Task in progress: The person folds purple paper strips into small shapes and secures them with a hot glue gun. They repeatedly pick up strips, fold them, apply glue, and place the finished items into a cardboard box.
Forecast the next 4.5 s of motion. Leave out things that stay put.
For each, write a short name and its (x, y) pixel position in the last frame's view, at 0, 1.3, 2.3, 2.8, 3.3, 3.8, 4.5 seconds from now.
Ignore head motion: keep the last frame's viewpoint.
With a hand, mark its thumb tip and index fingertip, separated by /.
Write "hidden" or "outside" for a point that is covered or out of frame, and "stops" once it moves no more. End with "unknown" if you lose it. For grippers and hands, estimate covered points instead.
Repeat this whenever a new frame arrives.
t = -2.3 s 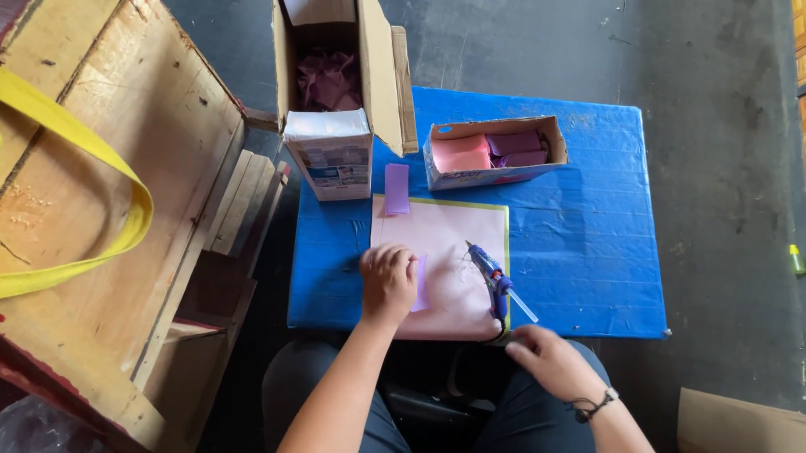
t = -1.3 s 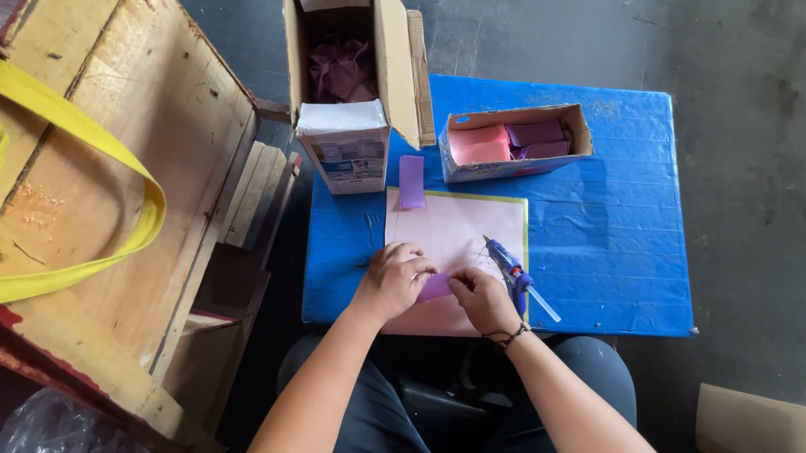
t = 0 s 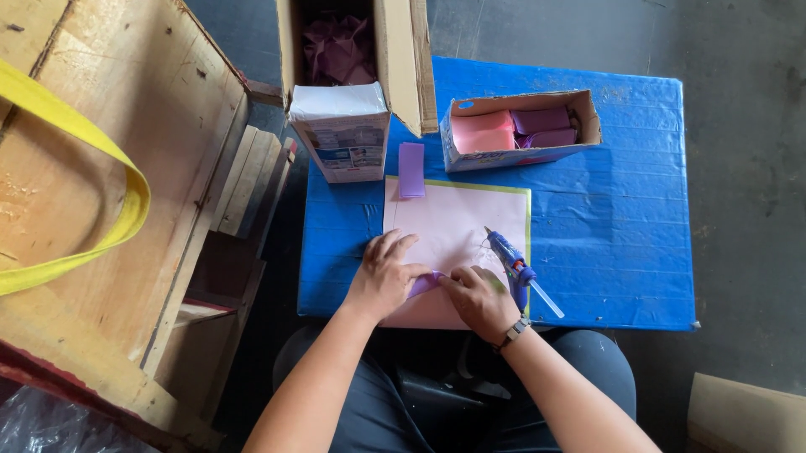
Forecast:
purple paper strip: (424, 284) (444, 280) (458, 288) (456, 282) (460, 279) stops
left hand: (417, 274)/(428, 272) (436, 270)/(432, 271) (456, 288)/(440, 254) (459, 290)/(445, 256) (465, 291)/(452, 256) (478, 303)/(459, 254) (464, 292)/(444, 249)
right hand: (452, 282)/(444, 285) (470, 311)/(465, 292) (466, 316)/(469, 309) (466, 301)/(477, 288) (471, 298)/(476, 302) (480, 298)/(476, 302) (480, 311)/(476, 304)

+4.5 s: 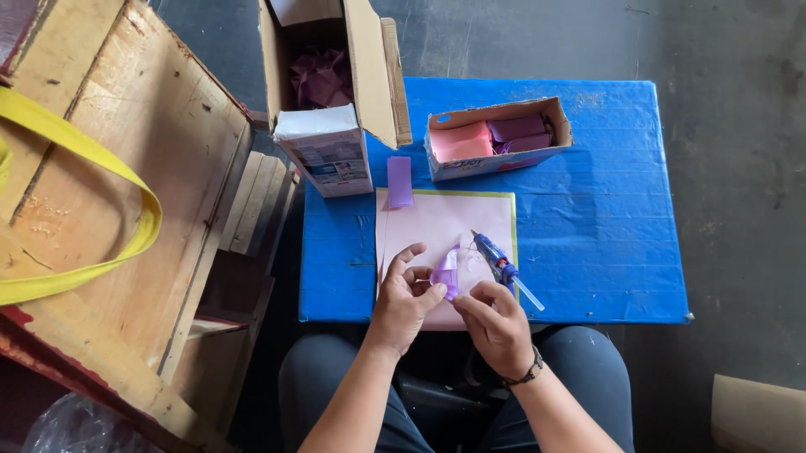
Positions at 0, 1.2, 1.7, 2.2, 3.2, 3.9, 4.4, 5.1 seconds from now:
purple paper strip: (446, 276) (468, 280) (461, 292) (455, 292) (452, 293) (468, 308) (487, 344) (507, 392)
left hand: (445, 285)/(427, 248) (451, 294)/(436, 248) (452, 294)/(446, 263) (467, 304)/(464, 302) (461, 302)/(461, 300) (470, 324)/(469, 325) (488, 368)/(486, 368) (503, 429)/(504, 426)
right hand: (462, 303)/(457, 296) (462, 289)/(468, 291) (481, 271)/(477, 270) (470, 289)/(475, 283) (499, 294)/(499, 290) (483, 313)/(481, 312) (494, 348)/(500, 360) (513, 389)/(509, 397)

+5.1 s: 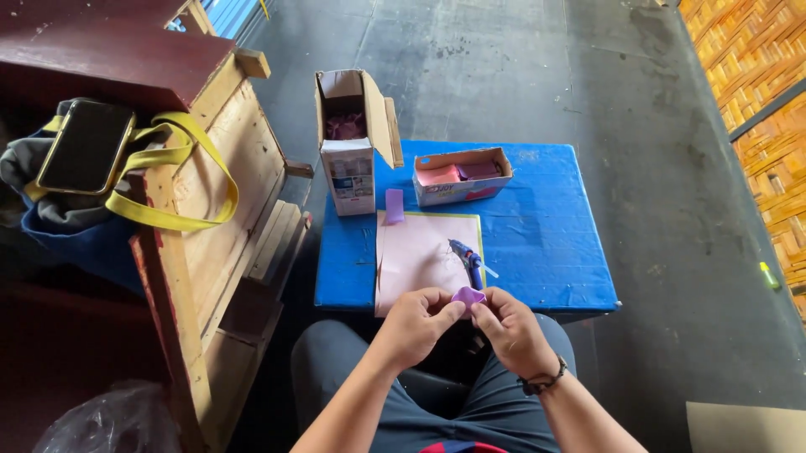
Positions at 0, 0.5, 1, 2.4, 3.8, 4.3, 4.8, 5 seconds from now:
purple paper strip: (469, 298) (477, 306) (481, 334) (464, 328) hidden hidden hidden hidden
purple paper strip: (394, 205) (394, 205) (394, 205) (394, 205) (394, 205) (417, 253) (420, 264) (415, 264)
left hand: (464, 305)/(466, 312) (474, 316)/(474, 313) (478, 332)/(483, 329) (453, 326)/(457, 325) (386, 170)/(381, 149) (419, 275)/(407, 269) (411, 275)/(417, 259) (426, 275)/(408, 260)
right hand: (475, 307)/(473, 315) (478, 316)/(478, 322) (487, 321)/(486, 335) (507, 321)/(500, 327) (599, 354)/(596, 356) (532, 293)/(531, 291) (453, 290)/(477, 261) (457, 276)/(461, 273)

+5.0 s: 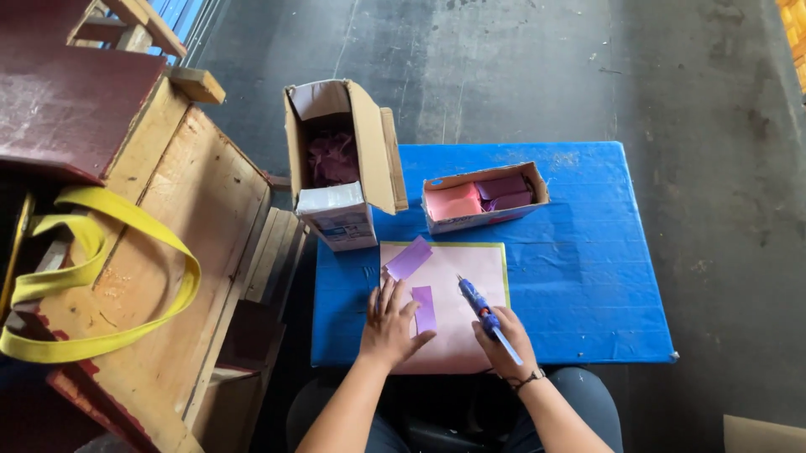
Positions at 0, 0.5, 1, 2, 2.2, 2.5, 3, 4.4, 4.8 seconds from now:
blue hot glue gun: (480, 306) (459, 308) (454, 305) (448, 302) (449, 301) (449, 301) (449, 301) (452, 308) (453, 309)
left hand: (438, 332)/(417, 302) (424, 328)/(412, 292) (424, 323)/(414, 291) (419, 317)/(413, 288) stops
right hand: (476, 325)/(480, 318) (457, 324)/(469, 339) (455, 321)/(470, 337) (449, 318)/(466, 331) (448, 316)/(464, 329) (448, 317)/(462, 327) (447, 317)/(463, 329) stops

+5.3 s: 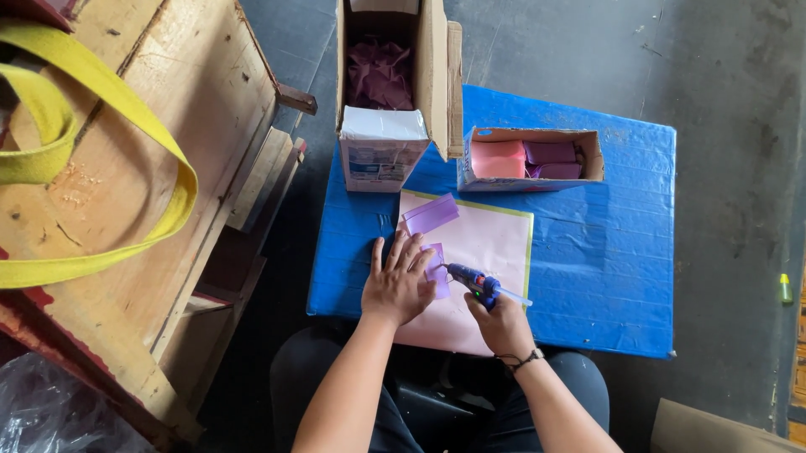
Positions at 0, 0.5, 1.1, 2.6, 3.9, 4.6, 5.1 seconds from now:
purple paper strip: (436, 271) (435, 269) (435, 270) (438, 271) (438, 290) stops
blue hot glue gun: (476, 283) (478, 293) (479, 300) (510, 273) stops
left hand: (434, 282)/(432, 250) (435, 282)/(432, 249) (438, 282)/(433, 248) (416, 271)/(422, 258) (425, 280)/(430, 279) (436, 289)/(433, 286) (436, 289)/(434, 285)
right hand: (468, 298)/(479, 312) (470, 309)/(483, 324) (473, 318)/(486, 333) (447, 254)/(440, 233) (457, 284)/(456, 282) (462, 297)/(453, 296) (462, 305)/(453, 297)

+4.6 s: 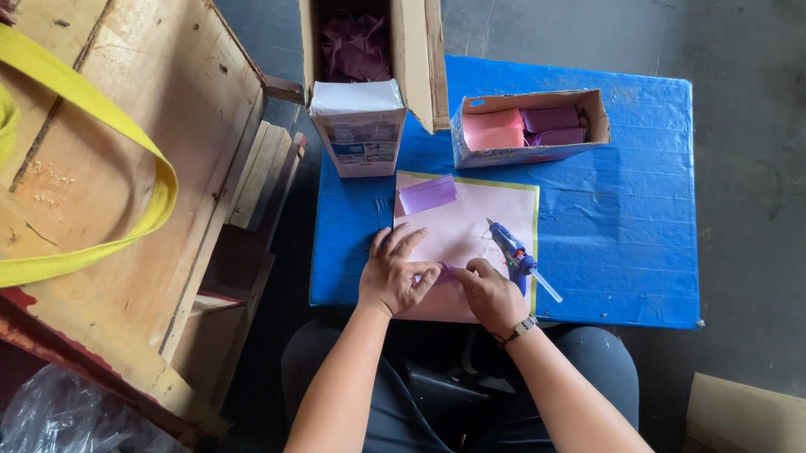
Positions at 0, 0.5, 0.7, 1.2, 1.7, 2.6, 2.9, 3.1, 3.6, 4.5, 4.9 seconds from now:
purple paper strip: (441, 273) (443, 272) (446, 271) (454, 272) (460, 274) (487, 325) (534, 410) outside outside outside outside
left hand: (437, 270)/(436, 268) (437, 270)/(436, 267) (437, 271)/(440, 266) (446, 268)/(444, 266) (453, 269)/(447, 268) (483, 318)/(472, 288) (525, 395)/(506, 342) (547, 444)/(530, 384) outside/(547, 430) outside outside/(575, 447)
right hand: (466, 277)/(457, 277) (468, 286)/(457, 278) (467, 286)/(456, 278) (473, 285)/(461, 268) (476, 292)/(460, 278) (530, 400)/(531, 371) outside outside outside outside outside

